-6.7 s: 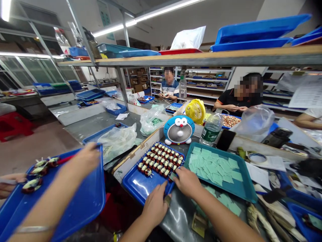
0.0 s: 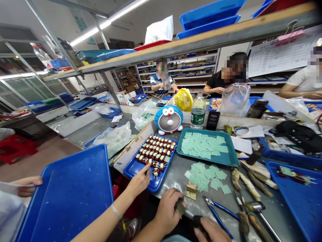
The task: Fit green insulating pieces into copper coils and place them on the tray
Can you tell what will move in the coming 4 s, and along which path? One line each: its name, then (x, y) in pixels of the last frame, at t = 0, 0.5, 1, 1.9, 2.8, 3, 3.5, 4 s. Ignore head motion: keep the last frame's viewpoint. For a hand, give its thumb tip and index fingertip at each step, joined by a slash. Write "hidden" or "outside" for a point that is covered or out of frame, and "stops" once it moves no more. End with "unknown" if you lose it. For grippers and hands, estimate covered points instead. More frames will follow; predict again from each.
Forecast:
left hand: (184, 204)/(185, 201) (152, 197)/(153, 188) (141, 167)/(144, 160) (139, 161)/(139, 160) (147, 164)/(147, 159) (146, 165)/(146, 158) (148, 172)/(149, 166) (148, 168)/(148, 165)

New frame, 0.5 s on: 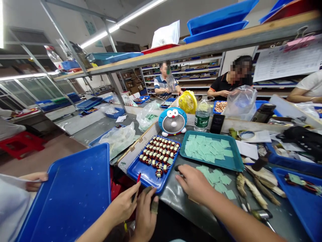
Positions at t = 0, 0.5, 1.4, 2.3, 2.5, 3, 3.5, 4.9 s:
left hand: (155, 198)/(157, 188) (145, 167)/(147, 161) (143, 161)/(143, 160) (150, 165)/(151, 160) (149, 166)/(150, 159) (151, 172)/(153, 167) (151, 168)/(151, 166) (152, 167)/(151, 166)
right hand: (178, 176)/(179, 177) (152, 164)/(154, 161) (152, 164)/(154, 164) (161, 168)/(163, 165) (159, 168)/(162, 166) (155, 166)/(157, 164) (155, 161)/(159, 159) (166, 171)/(169, 173)

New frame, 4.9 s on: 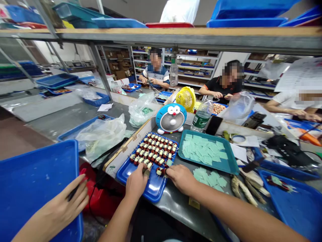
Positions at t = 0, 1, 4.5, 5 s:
left hand: (149, 170)/(148, 169) (151, 163)/(149, 163) unknown
right hand: (167, 176)/(169, 177) (163, 167)/(165, 169) (283, 175)/(285, 175) (271, 169)/(273, 167)

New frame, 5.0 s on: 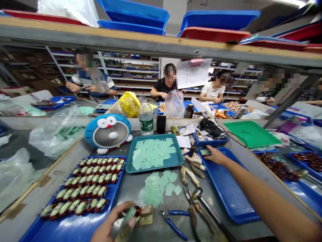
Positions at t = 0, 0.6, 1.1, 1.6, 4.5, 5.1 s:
copper coil with green insulating piece: hidden (143, 204) (169, 203) (169, 202) hidden (175, 204)
flat blade tool with pale handle: (197, 163) (197, 163) (197, 163) (197, 163) (199, 162) (182, 239)
right hand: (205, 150)/(206, 147) (201, 165)/(203, 158) (169, 214)/(168, 200) (170, 212)/(169, 191) (198, 162)/(198, 162) (178, 222)/(177, 206)

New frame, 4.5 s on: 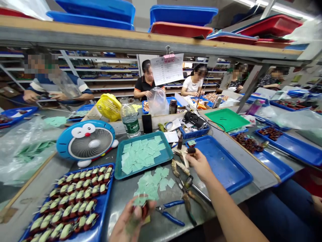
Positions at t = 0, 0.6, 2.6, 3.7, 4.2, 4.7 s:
copper coil with green insulating piece: hidden (165, 200) (160, 208) (161, 211) (159, 210) (153, 208)
flat blade tool with pale handle: (185, 155) (175, 231) (183, 208) (179, 207) (175, 207) (178, 204)
right hand: (184, 155)/(184, 155) (170, 216)/(169, 201) (182, 210)/(186, 226) (182, 212)/(184, 223) (177, 212)/(183, 226) (179, 207)/(187, 220)

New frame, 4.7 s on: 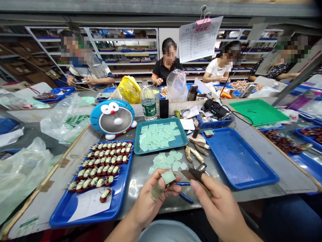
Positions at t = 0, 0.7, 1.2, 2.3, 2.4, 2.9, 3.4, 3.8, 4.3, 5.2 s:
copper coil with green insulating piece: (169, 179) (167, 180) (170, 179) (161, 179) (162, 179) (167, 181) (167, 182) (156, 175) (154, 180) (158, 186)
flat blade tool with pale handle: (196, 181) (185, 179) (184, 179) (184, 179) (183, 179) (181, 181) (181, 181) (195, 175) (190, 183) (182, 183)
left hand: (164, 181)/(173, 177) (161, 177)/(174, 178) (166, 184)/(173, 174) (155, 175)/(168, 173) (155, 176)/(168, 174) (163, 186)/(170, 173) (168, 192)/(171, 181) (148, 173)/(161, 170) (145, 174)/(162, 176) (152, 184)/(164, 187)
right hand: (194, 184)/(200, 197) (187, 180)/(191, 192) (187, 180)/(189, 192) (185, 180)/(192, 194) (184, 180)/(191, 193) (184, 182)/(187, 195) (183, 181)/(187, 194) (194, 178)/(199, 187) (187, 183)/(191, 192) (183, 199)/(185, 197)

